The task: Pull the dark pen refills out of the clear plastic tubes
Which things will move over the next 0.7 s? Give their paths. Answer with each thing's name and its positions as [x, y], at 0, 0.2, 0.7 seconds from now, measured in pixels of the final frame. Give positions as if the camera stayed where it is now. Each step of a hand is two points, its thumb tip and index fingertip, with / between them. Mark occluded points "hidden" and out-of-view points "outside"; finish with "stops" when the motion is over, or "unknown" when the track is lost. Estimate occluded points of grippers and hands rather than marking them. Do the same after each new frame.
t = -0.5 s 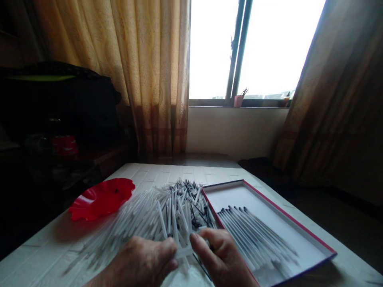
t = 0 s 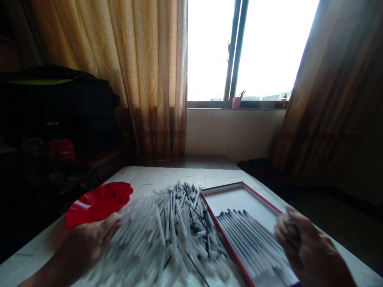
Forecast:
left hand: [130, 238]/[130, 240] [136, 215]/[135, 222] [147, 212]/[144, 206]
right hand: [256, 218]/[266, 248] [223, 226]/[228, 244] [210, 224]/[211, 227]

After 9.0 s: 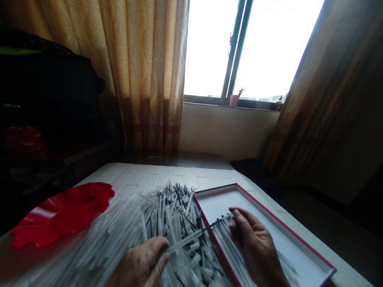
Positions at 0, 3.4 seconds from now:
right hand: [233, 212]/[229, 211] [197, 250]/[192, 242]

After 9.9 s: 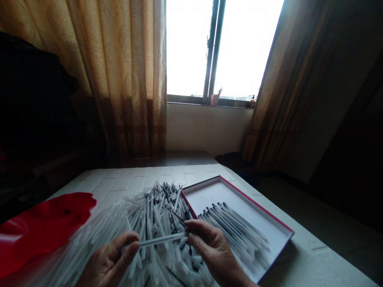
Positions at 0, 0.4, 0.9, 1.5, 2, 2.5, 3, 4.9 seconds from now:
clear plastic tube: [160, 240] [162, 239] [163, 241] [165, 239] [164, 240] [164, 238] [165, 240] [144, 218]
dark pen refill: [168, 238] [170, 236] [170, 239] [171, 236] [171, 237] [171, 237] [171, 238] [198, 209]
left hand: [136, 245]/[136, 251] [141, 253]/[141, 248] [139, 246]/[128, 273] [141, 250]/[142, 256] [142, 248]/[142, 257] [141, 251]/[144, 249] [142, 254]/[145, 254] [125, 232]/[125, 226]
right hand: [188, 235]/[184, 227] [189, 229]/[185, 224] [189, 232]/[187, 223] [190, 230]/[187, 221] [190, 230]/[187, 222] [191, 229]/[187, 223] [190, 229]/[186, 223] [219, 201]/[218, 202]

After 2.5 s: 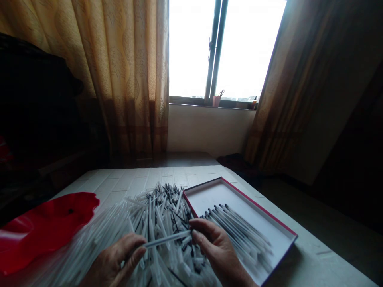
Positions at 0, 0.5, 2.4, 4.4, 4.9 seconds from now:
clear plastic tube: [166, 239] [167, 241] [146, 218] hidden hidden
dark pen refill: [173, 238] [173, 239] [200, 210] hidden hidden
clear plastic tube: hidden hidden hidden [167, 268] [166, 282]
left hand: [143, 252]/[147, 249] [144, 254]/[148, 255] [127, 232]/[128, 226] unknown
right hand: [193, 230]/[188, 224] [192, 231]/[188, 224] [221, 203]/[221, 204] [175, 271]/[185, 271] outside/[187, 278]

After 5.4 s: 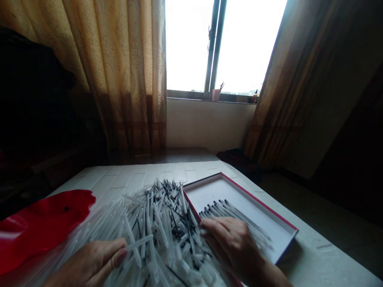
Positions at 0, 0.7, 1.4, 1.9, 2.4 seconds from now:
left hand: [131, 260]/[122, 279] [123, 233]/[127, 231] [118, 231]/[127, 221] [128, 245]/[134, 232] [117, 251]/[123, 243]
right hand: [197, 235]/[195, 239] [199, 226]/[198, 230] [199, 222]/[195, 225] [208, 215]/[202, 216] [223, 205]/[216, 204]

